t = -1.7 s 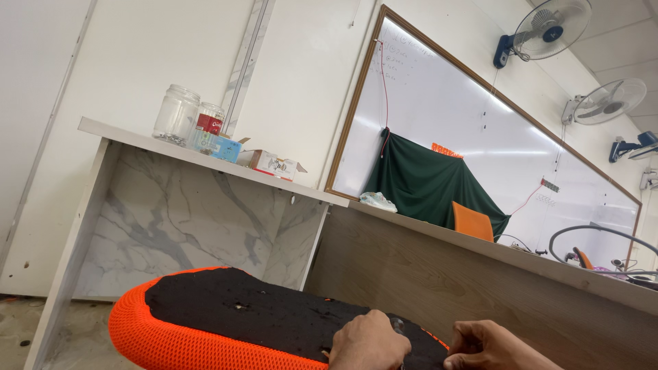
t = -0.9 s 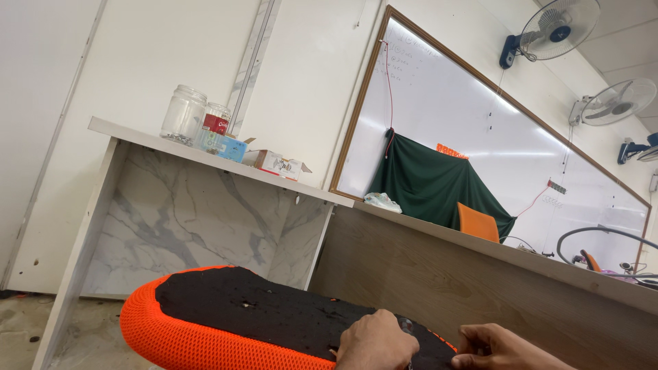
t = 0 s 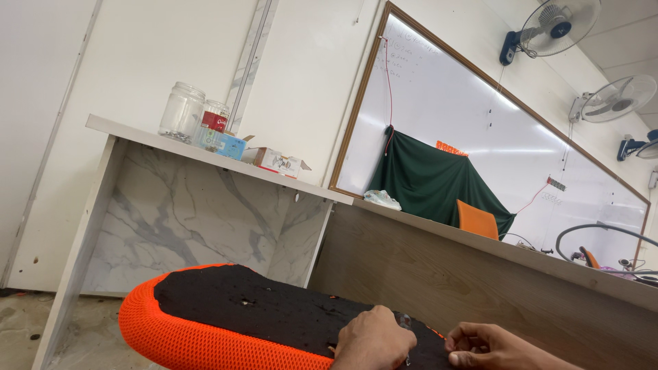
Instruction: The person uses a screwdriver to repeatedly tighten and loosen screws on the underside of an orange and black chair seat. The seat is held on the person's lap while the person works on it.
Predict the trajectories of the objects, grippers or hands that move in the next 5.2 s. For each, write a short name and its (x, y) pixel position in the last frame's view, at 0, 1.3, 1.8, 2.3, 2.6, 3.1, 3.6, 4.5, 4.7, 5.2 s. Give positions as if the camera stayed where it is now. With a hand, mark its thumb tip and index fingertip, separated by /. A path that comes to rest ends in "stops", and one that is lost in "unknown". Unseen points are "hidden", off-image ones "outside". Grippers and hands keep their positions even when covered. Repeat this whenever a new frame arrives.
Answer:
red and black screwdriver: (405, 323) (394, 276) (400, 261) (423, 265) (440, 262) (448, 257) (446, 267) (457, 268) (445, 267) (434, 265)
left hand: (402, 345)/(390, 345) (394, 289)/(401, 311) (418, 283)/(422, 305) (434, 298)/(431, 311) (443, 294)/(441, 309) (451, 290)/(446, 311) (452, 297)/(445, 318) (461, 314)/(446, 316) (458, 316)/(442, 317) (451, 310)/(439, 314)
right hand: (452, 353)/(456, 356) (455, 353)/(466, 365) (419, 316)/(410, 321) (425, 326)/(417, 329) (432, 328)/(416, 320) (438, 333)/(426, 322) (436, 341)/(427, 340) (440, 337)/(432, 331) (439, 344)/(432, 339) (432, 340)/(430, 339)

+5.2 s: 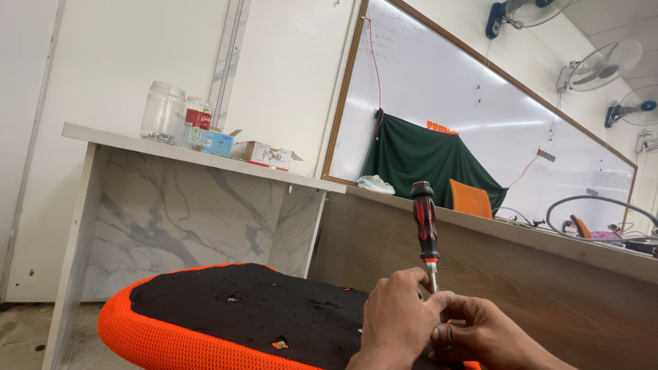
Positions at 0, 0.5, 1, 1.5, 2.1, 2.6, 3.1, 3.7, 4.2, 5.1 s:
red and black screwdriver: (429, 251) (436, 255) (436, 254) (443, 255) (459, 257) (450, 256) (438, 255) (446, 258) (453, 256) (441, 258)
left hand: (447, 294)/(435, 299) (448, 293)/(439, 303) (449, 297)/(437, 303) (451, 293)/(446, 298) (455, 302)/(452, 303) (453, 305)/(449, 308) (446, 303)/(448, 314) (447, 299)/(438, 302) (450, 306)/(445, 308) (452, 305)/(442, 311)
right hand: (430, 324)/(429, 322) (430, 327)/(422, 321) (439, 322)/(434, 324) (443, 324)/(428, 326) (443, 323)/(434, 323) (450, 323)/(435, 324) (447, 327)/(428, 324) (444, 330)/(429, 334) (439, 330)/(428, 326) (442, 334)/(433, 337)

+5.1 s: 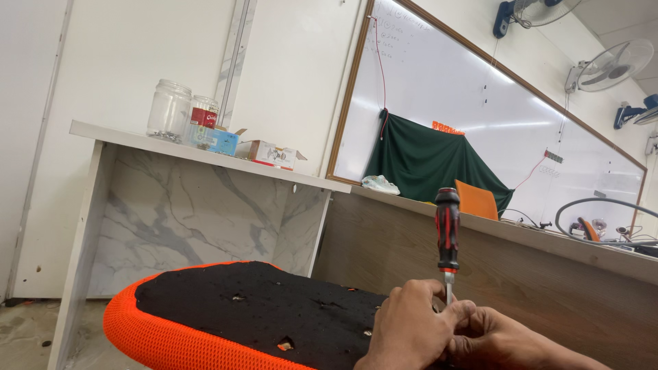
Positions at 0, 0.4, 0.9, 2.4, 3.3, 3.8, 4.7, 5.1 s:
red and black screwdriver: (448, 259) (452, 261) (459, 258) (451, 262) (461, 265) stops

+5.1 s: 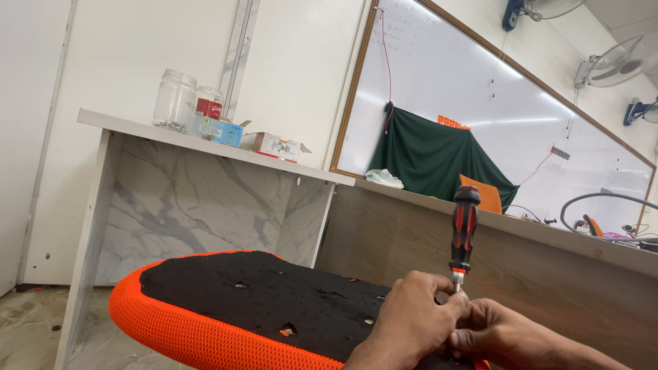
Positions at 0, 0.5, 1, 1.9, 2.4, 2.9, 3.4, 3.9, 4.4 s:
red and black screwdriver: (461, 259) (460, 261) (446, 258) (455, 262) (453, 259) (471, 267) stops
left hand: (463, 302)/(458, 304) (464, 304)/(459, 308) (455, 294)/(453, 300) (459, 300)/(459, 310) (453, 292)/(457, 299) (466, 309)/(457, 307) (472, 318)/(453, 315) (471, 348)/(454, 341) (464, 352)/(453, 341)
right hand: (453, 333)/(439, 333) (445, 341)/(441, 343) (447, 338)/(438, 344) (444, 341)/(437, 337) (449, 317)/(440, 327) (485, 257)/(459, 269) (474, 266)/(451, 266) (465, 285)/(451, 270) (465, 285)/(456, 276)

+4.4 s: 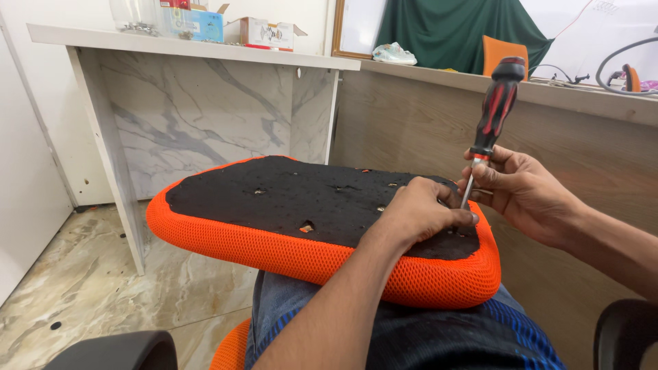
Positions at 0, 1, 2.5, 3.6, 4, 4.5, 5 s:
red and black screwdriver: (483, 144) (474, 141) (469, 137) (462, 136) (472, 137) (471, 135) (476, 139)
right hand: (476, 166)/(467, 157) (467, 172)/(458, 169) (466, 179)/(456, 175) (464, 177)/(452, 176) (465, 178)/(460, 176) stops

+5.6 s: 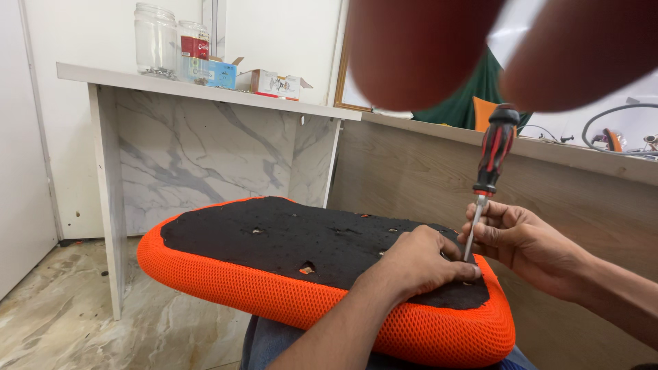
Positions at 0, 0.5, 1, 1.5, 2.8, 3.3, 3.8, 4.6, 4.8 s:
red and black screwdriver: (485, 182) (481, 183) (466, 182) (471, 180) (484, 184) (486, 169) (386, 229) (414, 258) (414, 258)
left hand: (479, 280)/(462, 267) (472, 266)/(464, 254) (477, 277)/(463, 263) (475, 275)/(467, 261) (480, 291)/(457, 272) (481, 288)/(451, 273) (461, 251)/(443, 248) (418, 269)/(393, 258) (417, 269)/(392, 261)
right hand: (475, 225)/(469, 219) (476, 221)/(467, 218) (469, 221)/(461, 222) (469, 219)/(458, 221) (475, 221)/(465, 216) (479, 203)/(467, 209) (440, 248)/(432, 257) (444, 273)/(444, 270) (456, 267)/(440, 267)

